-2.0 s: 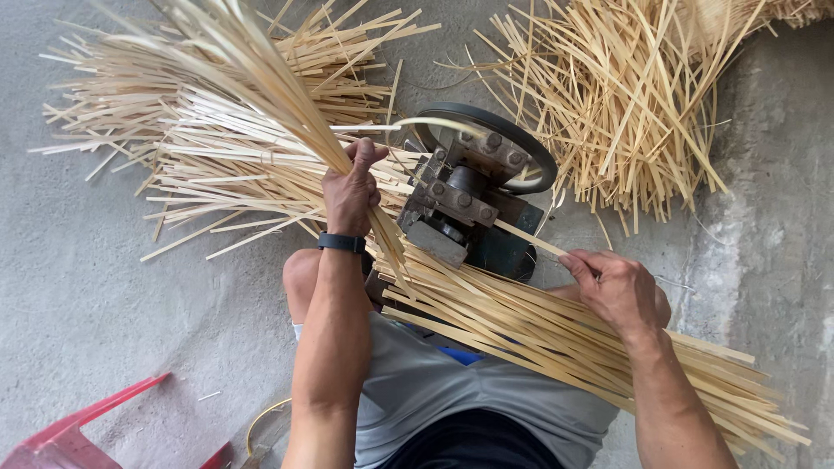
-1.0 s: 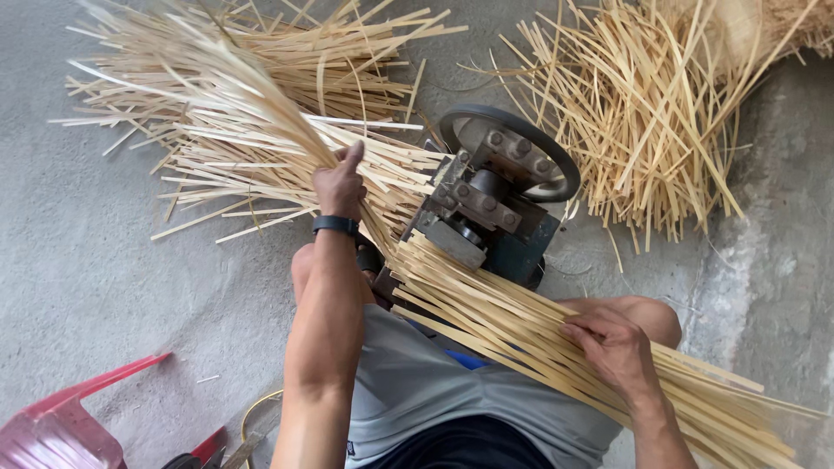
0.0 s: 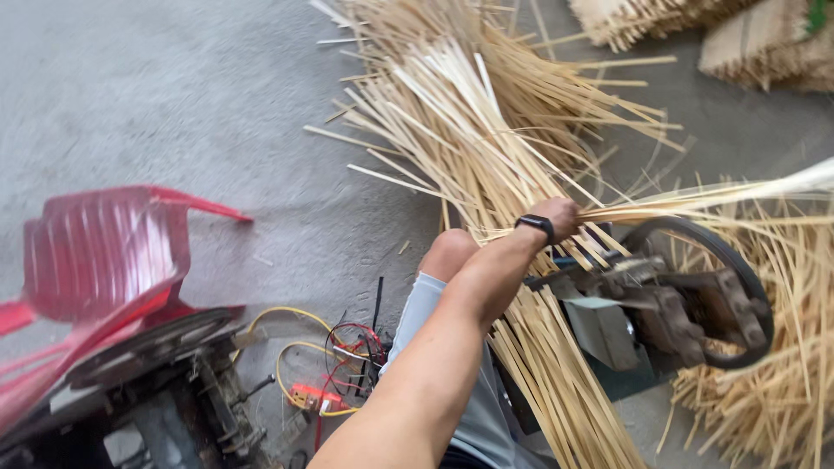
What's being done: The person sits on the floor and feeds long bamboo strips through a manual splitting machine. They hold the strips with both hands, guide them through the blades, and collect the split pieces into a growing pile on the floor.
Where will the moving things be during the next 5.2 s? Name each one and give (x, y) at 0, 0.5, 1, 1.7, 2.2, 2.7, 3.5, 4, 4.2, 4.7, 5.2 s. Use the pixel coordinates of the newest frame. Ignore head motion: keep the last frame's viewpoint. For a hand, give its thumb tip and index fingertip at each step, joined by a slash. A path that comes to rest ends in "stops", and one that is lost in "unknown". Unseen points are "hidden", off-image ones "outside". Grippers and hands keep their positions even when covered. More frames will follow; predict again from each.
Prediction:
bunch of split bamboo strips: (691, 199) (630, 171) (525, 121) (488, 137) (551, 138) (541, 121) (532, 147) (554, 150) (545, 136) (525, 134) (565, 154)
single bamboo strip: hidden hidden (682, 218) (656, 445) (616, 361) (574, 234) hidden hidden hidden hidden hidden
single bamboo strip: hidden hidden hidden hidden hidden hidden (660, 435) (574, 234) hidden hidden hidden
single bamboo strip: hidden hidden hidden hidden hidden hidden hidden hidden hidden outside (615, 361)
left hand: (591, 218)/(586, 227) outside (585, 151)/(616, 175) (512, 171)/(520, 185) (585, 201)/(578, 207) (571, 175)/(571, 186) (571, 210)/(558, 197) (580, 192)/(577, 205) (567, 173)/(567, 188) (561, 189)/(545, 191) (589, 201)/(584, 215)
right hand: (654, 410)/(661, 397) (681, 302)/(685, 291) (708, 273)/(708, 263) (657, 454)/(661, 452) (640, 423)/(646, 419) (602, 451)/(604, 443) (623, 421)/(646, 408) (577, 439)/(587, 433) (595, 448)/(597, 447) (645, 435)/(644, 435) (621, 426)/(637, 422)

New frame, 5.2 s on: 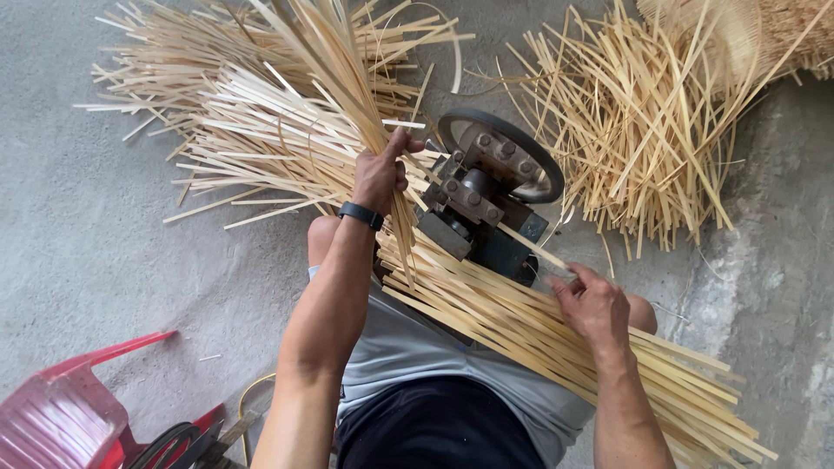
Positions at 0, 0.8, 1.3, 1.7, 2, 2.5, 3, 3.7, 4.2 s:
bunch of split bamboo strips: (354, 104) (286, 107) (336, 112) (317, 108) (315, 107) (339, 108) (333, 109) (334, 109) (339, 112)
single bamboo strip: hidden (660, 328) (513, 226) hidden hidden hidden hidden hidden hidden
single bamboo strip: hidden hidden hidden (627, 326) (662, 324) (511, 225) hidden hidden hidden
single bamboo strip: hidden hidden hidden hidden hidden hidden (644, 348) (661, 329) (503, 227)
left hand: (399, 129)/(410, 141) (338, 118)/(347, 128) (395, 133)/(397, 134) (373, 130)/(376, 130) (370, 131)/(372, 131) (402, 139)/(399, 135) (390, 139)/(390, 136) (395, 143)/(393, 138) (400, 145)/(395, 140)
right hand: (545, 282)/(558, 270) (600, 286)/(606, 287) (529, 292)/(533, 280) (596, 317)/(595, 314) (624, 309)/(635, 301) (522, 300)/(526, 286) (586, 327)/(587, 318) (603, 299)/(607, 293) (537, 299)/(537, 295)

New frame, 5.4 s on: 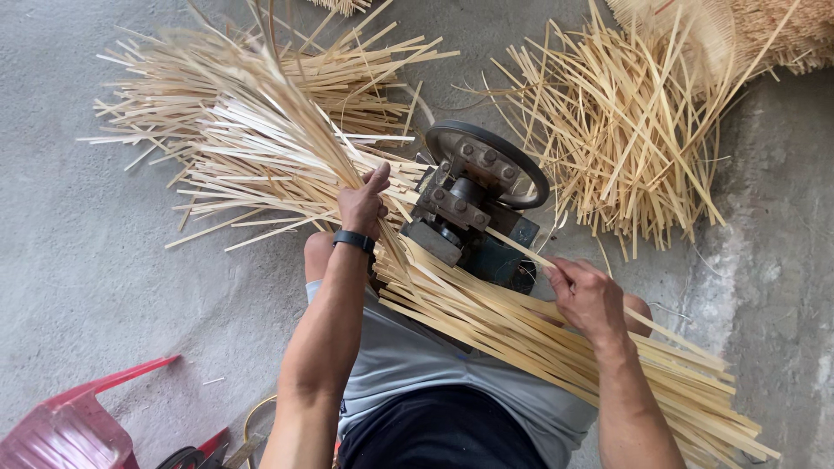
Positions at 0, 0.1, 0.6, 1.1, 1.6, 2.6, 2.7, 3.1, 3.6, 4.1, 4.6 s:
bunch of split bamboo strips: (317, 137) (315, 151) (321, 151) (278, 139) (291, 136) (251, 124) (250, 126) (277, 133) (299, 136) (297, 144) (295, 136)
single bamboo strip: (567, 274) (530, 254) hidden hidden hidden hidden hidden hidden hidden hidden hidden
single bamboo strip: hidden hidden hidden (642, 339) (632, 314) hidden hidden hidden hidden hidden hidden
single bamboo strip: hidden hidden hidden hidden hidden (637, 339) (656, 346) (653, 319) (650, 321) (494, 226) hidden
left hand: (386, 163)/(383, 170) (385, 163)/(383, 170) (381, 157)/(384, 159) (322, 144)/(331, 143) (355, 151)/(357, 159) (297, 128)/(320, 126) (299, 133)/(321, 132) (318, 139)/(337, 143) (351, 148)/(354, 169) (342, 156)/(347, 165) (330, 151)/(343, 155)
right hand: (547, 271)/(550, 262) (557, 275)/(562, 269) (527, 314)/(531, 313) (588, 319)/(587, 316) (569, 281)/(573, 276) (603, 328)/(605, 325) (622, 335)/(626, 332) (623, 307)/(632, 306) (586, 284)/(592, 285) (507, 320)/(516, 316) (530, 325)/(535, 313)

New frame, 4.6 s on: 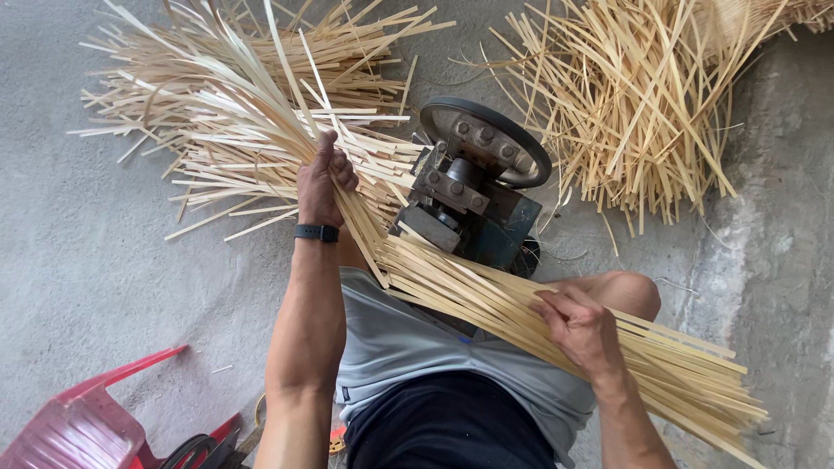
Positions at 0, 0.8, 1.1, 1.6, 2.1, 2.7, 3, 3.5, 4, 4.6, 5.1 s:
bunch of split bamboo strips: (284, 120) (296, 115) (314, 115) (315, 117) (293, 122) (324, 107) (330, 101) (273, 109) (280, 115) (287, 137) (312, 131)
single bamboo strip: (573, 317) (666, 306) (621, 282) (403, 168) hidden hidden hidden hidden hidden hidden hidden
single bamboo strip: hidden hidden hidden (619, 317) (668, 303) (511, 223) (401, 159) hidden hidden hidden hidden
single bamboo strip: hidden hidden hidden hidden hidden hidden hidden (665, 295) (751, 136) hidden hidden
single bamboo strip: hidden hidden hidden hidden hidden hidden hidden hidden hidden (562, 313) (633, 323)
left hand: (322, 135)/(337, 138) (352, 140)/(352, 156) (373, 144)/(374, 146) (370, 145)/(374, 146) (351, 146)/(354, 152) (384, 135)/(382, 134) (386, 124)/(400, 139) (322, 119)/(335, 130) (328, 126)/(335, 149) (330, 153)/(335, 171) (352, 149)/(356, 168)
right hand: (534, 307)/(539, 294) (625, 283)/(629, 281) (545, 253)/(550, 241) (562, 292)/(558, 286) (680, 301)/(688, 300) (587, 269)/(592, 267) (550, 294)/(552, 289) (673, 297)/(678, 294) (766, 275)/(766, 272) (511, 306)/(514, 297) (581, 303)/(578, 293)

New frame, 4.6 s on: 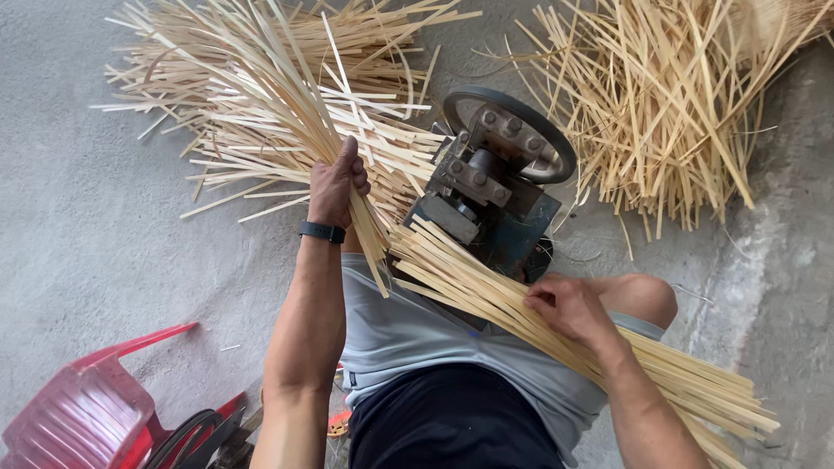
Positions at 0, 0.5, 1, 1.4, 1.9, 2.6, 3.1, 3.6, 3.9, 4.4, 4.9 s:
bunch of split bamboo strips: (308, 120) (332, 115) (347, 105) (348, 107) (347, 109) (328, 114) (328, 122) (332, 118) stops
single bamboo strip: (573, 313) (648, 326) (611, 261) (428, 155) hidden hidden hidden hidden hidden hidden hidden
single bamboo strip: hidden hidden hidden hidden (581, 317) (707, 184) hidden hidden hidden hidden hidden
single bamboo strip: hidden hidden hidden hidden hidden hidden (572, 303) (665, 308) (674, 305) (510, 202) hidden
single bamboo strip: hidden hidden hidden hidden hidden hidden hidden hidden hidden (584, 309) (680, 288)
left hand: (350, 138)/(353, 156) (372, 135)/(374, 155) (406, 136)/(399, 134) (403, 136)/(401, 135) (399, 138)/(396, 136) (380, 140)/(377, 138) (369, 141)/(372, 151) (372, 139)/(376, 147) (378, 138)/(381, 145) (376, 146)/(378, 146) (381, 146)/(382, 147)
right hand: (522, 303)/(525, 294) (595, 304)/(592, 293) (546, 256)/(548, 240) (547, 297)/(549, 293) (536, 307)/(539, 295) (685, 192)/(689, 175) (540, 292)/(539, 287) (649, 303)/(655, 296) (621, 277)/(629, 269) (539, 293)/(537, 289) (678, 279)/(683, 281)

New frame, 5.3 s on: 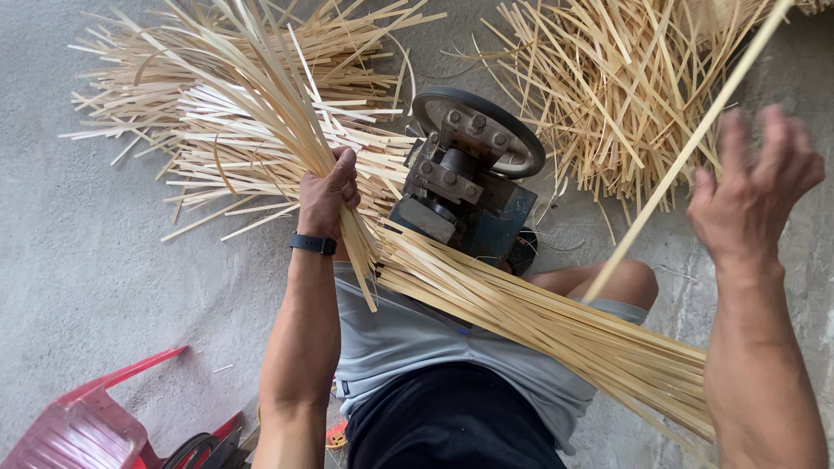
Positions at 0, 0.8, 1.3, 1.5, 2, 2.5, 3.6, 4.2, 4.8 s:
bunch of split bamboo strips: (300, 130) (310, 131) (315, 126) (321, 127) (315, 125) (324, 117) (224, 107) (311, 97) outside
single bamboo strip: hidden (583, 310) (659, 278) (566, 248) hidden hidden hidden hidden hidden
single bamboo strip: hidden hidden hidden hidden (634, 310) (607, 269) hidden hidden hidden
single bamboo strip: hidden hidden hidden hidden hidden hidden (657, 283) (512, 216) hidden
left hand: (349, 152)/(352, 153) (360, 158)/(360, 157) (364, 155)/(363, 153) (368, 155)/(367, 152) (364, 154)/(362, 152) (377, 146)/(368, 137) (275, 117)/(286, 134) (364, 121)/(369, 127) outside
right hand: (694, 166)/(720, 141) (545, 303)/(546, 293) (634, 272)/(646, 265) (557, 267)/(565, 257) (563, 291)/(563, 283) (561, 254)/(564, 243) (582, 247)/(589, 248) (566, 248)/(567, 247) (535, 292)/(538, 288)

